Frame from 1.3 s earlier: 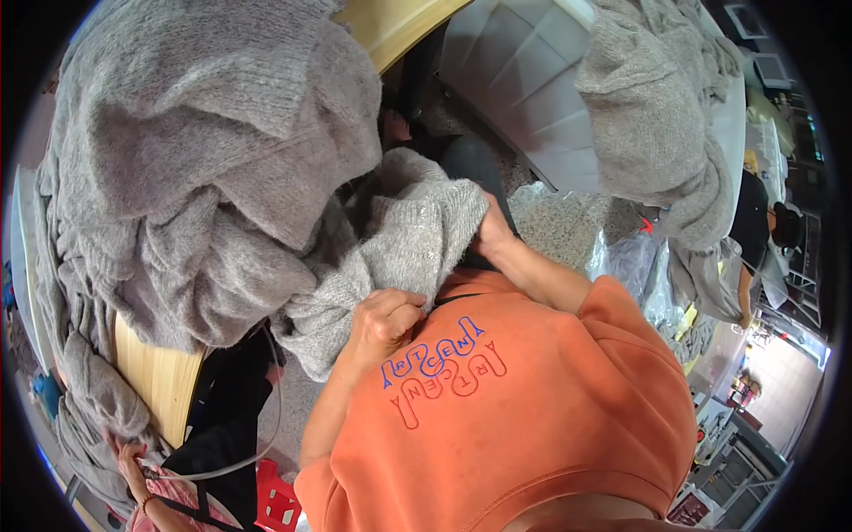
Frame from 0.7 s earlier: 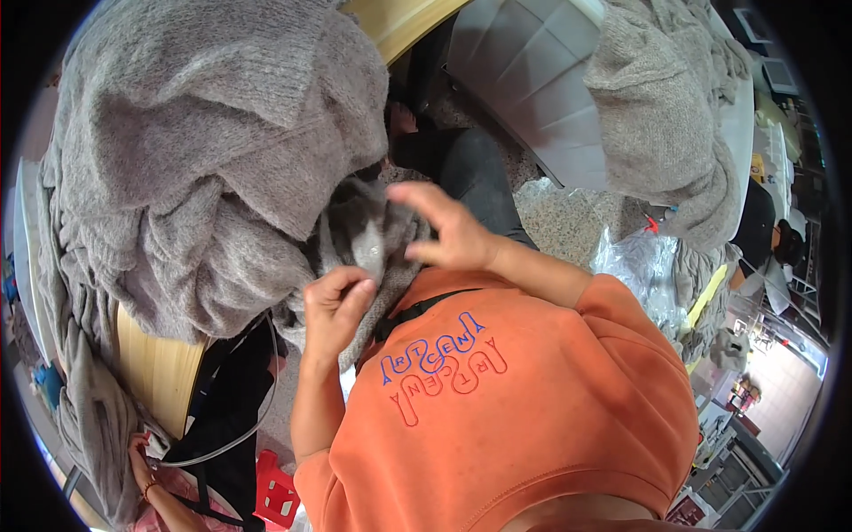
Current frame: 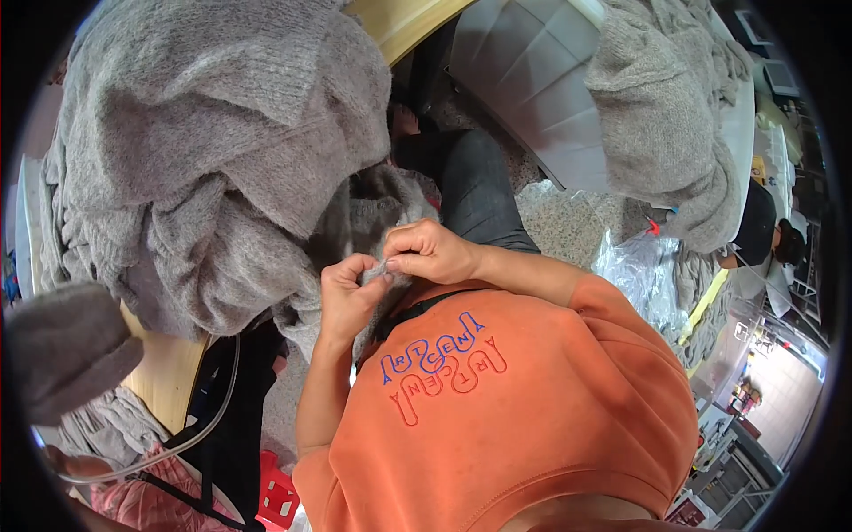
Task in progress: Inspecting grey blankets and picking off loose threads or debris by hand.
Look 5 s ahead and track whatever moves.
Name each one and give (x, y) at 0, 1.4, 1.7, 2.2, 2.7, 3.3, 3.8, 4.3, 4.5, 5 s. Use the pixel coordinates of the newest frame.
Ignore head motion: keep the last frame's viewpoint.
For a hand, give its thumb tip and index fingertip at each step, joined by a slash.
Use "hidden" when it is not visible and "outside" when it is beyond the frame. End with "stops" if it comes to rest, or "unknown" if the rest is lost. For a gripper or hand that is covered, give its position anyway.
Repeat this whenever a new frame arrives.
grey knitted garment: (362, 233) (376, 246) (379, 248) (380, 245) (387, 238) (366, 254) (363, 252) (399, 238) (398, 244) (375, 260)
left hand: (387, 276)/(386, 273) (300, 348)/(299, 350) (332, 338)/(329, 343) (344, 324)/(341, 331) (344, 326)/(340, 334) (354, 329)/(349, 333) (353, 328)/(342, 315) (380, 273)/(375, 267) (382, 275)/(372, 256) (345, 323)/(342, 341)
right hand: (393, 268)/(393, 268) (476, 206)/(459, 190) (468, 193)/(460, 192) (481, 186)/(471, 176) (532, 153)/(525, 144) (458, 176)/(459, 168) (414, 224)/(404, 224) (470, 241)/(436, 238) (476, 242)/(445, 245) (450, 278)/(458, 270)

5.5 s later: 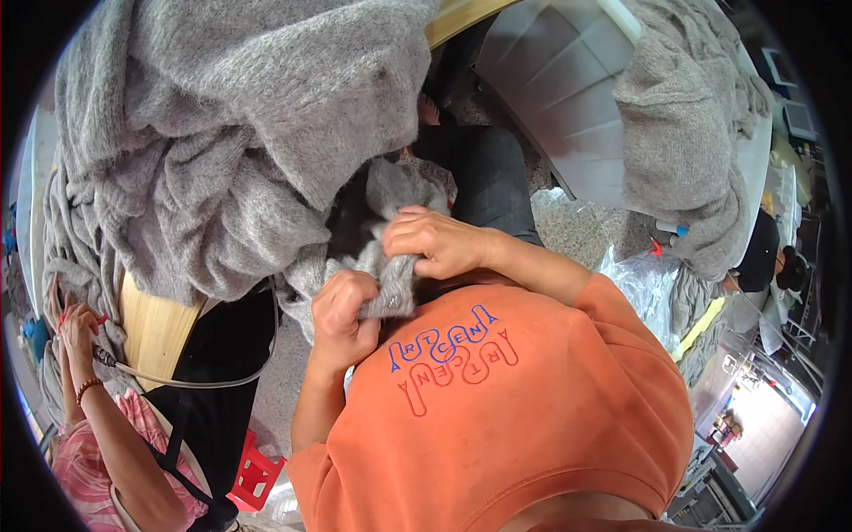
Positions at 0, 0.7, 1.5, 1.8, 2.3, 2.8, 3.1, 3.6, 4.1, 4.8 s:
grey knitted garment: (373, 239) (375, 229) (377, 237) (379, 237) (379, 232) (384, 231) (403, 227) (415, 241) (398, 241) (383, 224)
left hand: (361, 314)/(371, 301) (386, 277)/(380, 263) (390, 289)/(392, 287) (387, 283)/(389, 279) (372, 264)/(378, 262) (388, 272)/(391, 275) (384, 284)/(389, 288) (404, 300)/(409, 304) (406, 282)/(409, 285) (399, 268)/(396, 269)
right hand: (420, 262)/(387, 254) (418, 279)/(395, 263) (417, 278)/(414, 272) (413, 291)/(402, 282) (410, 273)/(417, 270) (412, 284)/(409, 280) (412, 296)/(408, 293) (435, 308)/(429, 311) (428, 296)/(442, 295) (410, 272)/(418, 266)

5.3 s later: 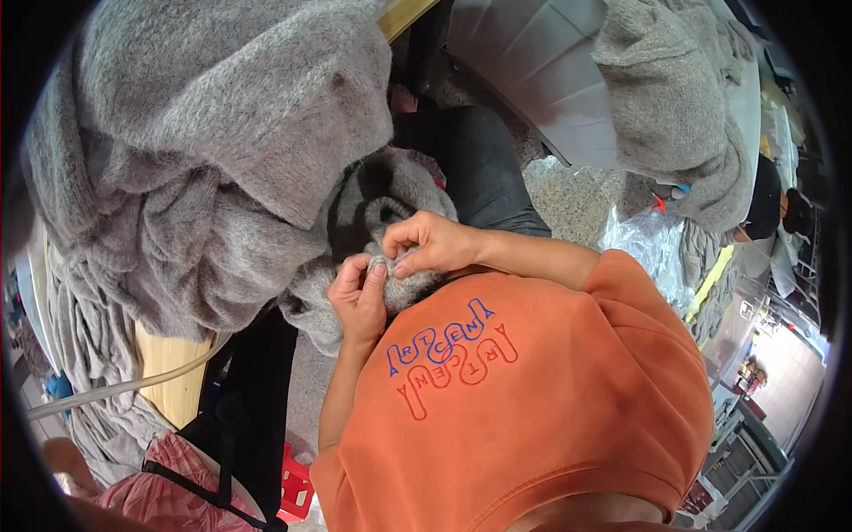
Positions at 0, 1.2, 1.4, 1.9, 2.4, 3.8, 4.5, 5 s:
grey knitted garment: (366, 229) (370, 236) (372, 237) (373, 239) (374, 238) (372, 242) (384, 248) (380, 235)
left hand: (378, 265)/(377, 261) (402, 289)/(392, 288) (408, 289)/(398, 290) (397, 286)/(389, 285) (390, 281)/(382, 280) (321, 276)/(312, 278) (398, 232)/(386, 224) (396, 274)/(396, 267)
right hand: (397, 276)/(398, 263) (411, 290)/(402, 279) (418, 297)/(411, 285) (420, 301)/(422, 288) (407, 276)/(400, 270) (407, 258)/(399, 237) (415, 231)/(402, 226) (413, 256)/(411, 254)

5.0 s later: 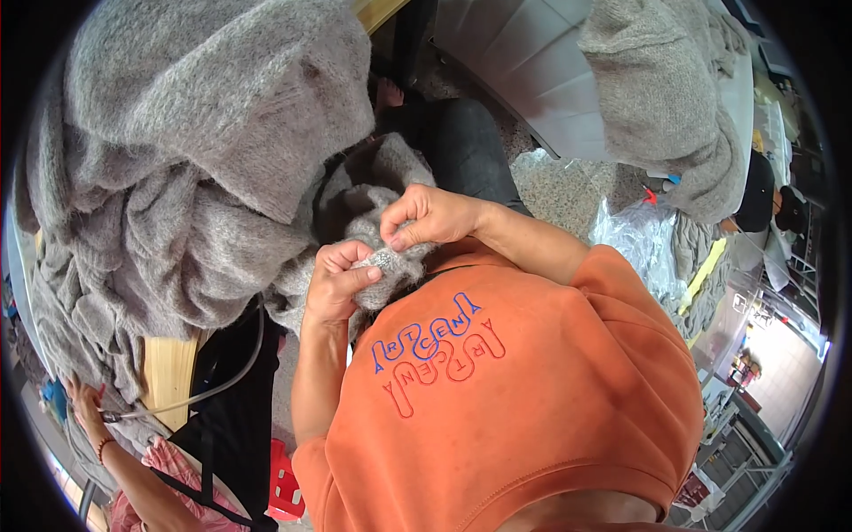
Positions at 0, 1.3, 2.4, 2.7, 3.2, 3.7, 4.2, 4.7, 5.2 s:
left hand: (376, 268)/(376, 261) (365, 258)/(362, 252) (365, 262)/(356, 256) (367, 268)/(365, 249) (370, 250)/(366, 242) (371, 262)/(371, 258) (365, 265)/(368, 261) (377, 272)/(383, 267) (373, 264)/(375, 264)
right hand: (394, 250)/(392, 248) (377, 255)/(376, 251) (376, 260)/(371, 249) (379, 256)/(375, 249) (373, 244)/(371, 239) (375, 247)/(376, 243) (388, 265)/(378, 262) (390, 258)/(385, 257) (384, 264)/(382, 256)

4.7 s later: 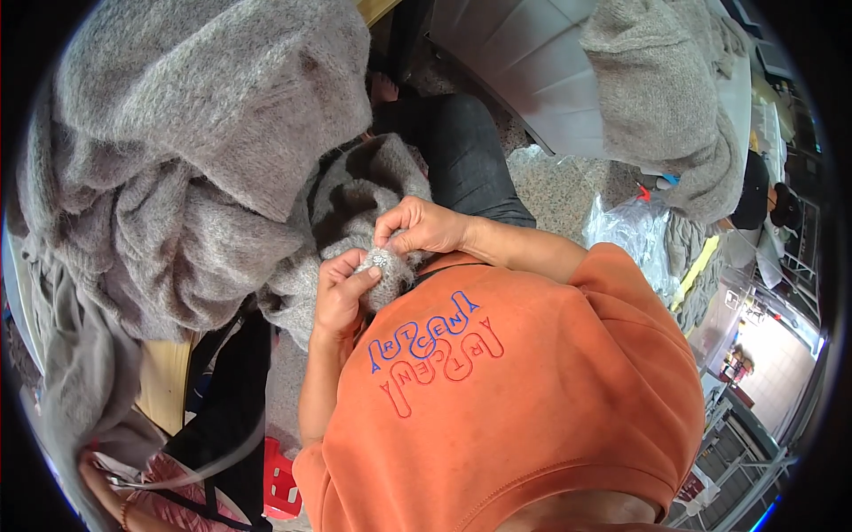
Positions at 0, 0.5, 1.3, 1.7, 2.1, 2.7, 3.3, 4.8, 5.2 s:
left hand: (375, 271)/(381, 266) (371, 263)/(373, 263) (379, 276)/(369, 264) (383, 285)/(369, 281) (384, 284)/(374, 282) (369, 275)/(353, 279) (307, 276)/(295, 284) (377, 260)/(380, 252) (376, 266)/(381, 260)
right hand: (388, 257)/(384, 255) (382, 263)/(380, 255) (387, 269)/(379, 263) (388, 281)/(377, 273) (387, 281)/(380, 274) (387, 278)/(380, 274) (390, 226)/(376, 217) (393, 256)/(387, 250) (394, 260)/(394, 254)

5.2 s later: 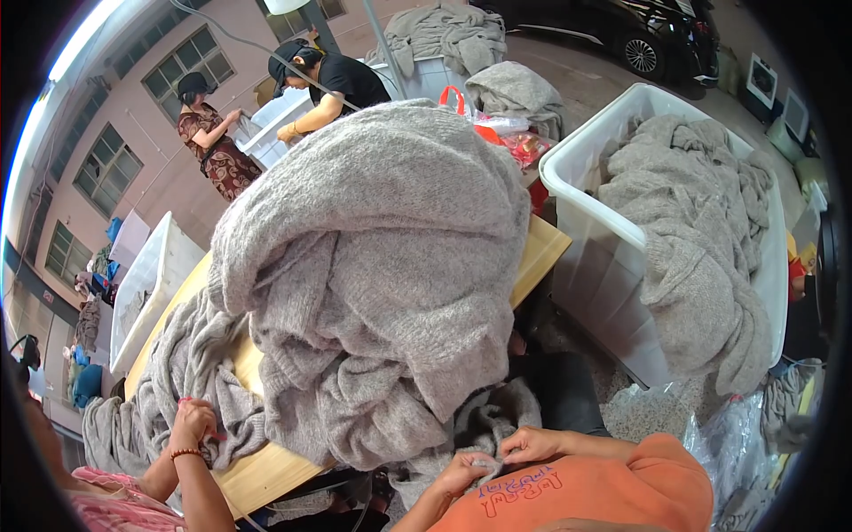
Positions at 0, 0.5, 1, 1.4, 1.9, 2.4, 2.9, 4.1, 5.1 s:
left hand: (490, 467)/(495, 464) (490, 474)/(494, 472) (491, 469)/(491, 465) (492, 467)/(492, 466) (493, 464)/(489, 465) (494, 468)/(485, 464) (487, 460)/(478, 459) (489, 466)/(483, 458) (495, 449)/(494, 450)
right hand: (505, 463)/(506, 460) (503, 471)/(505, 474) (499, 470)/(501, 473) (496, 467)/(500, 469) (497, 469)/(499, 469) (497, 467)/(497, 467) (493, 453)/(490, 448) (498, 461)/(496, 453) (498, 453)/(505, 447)

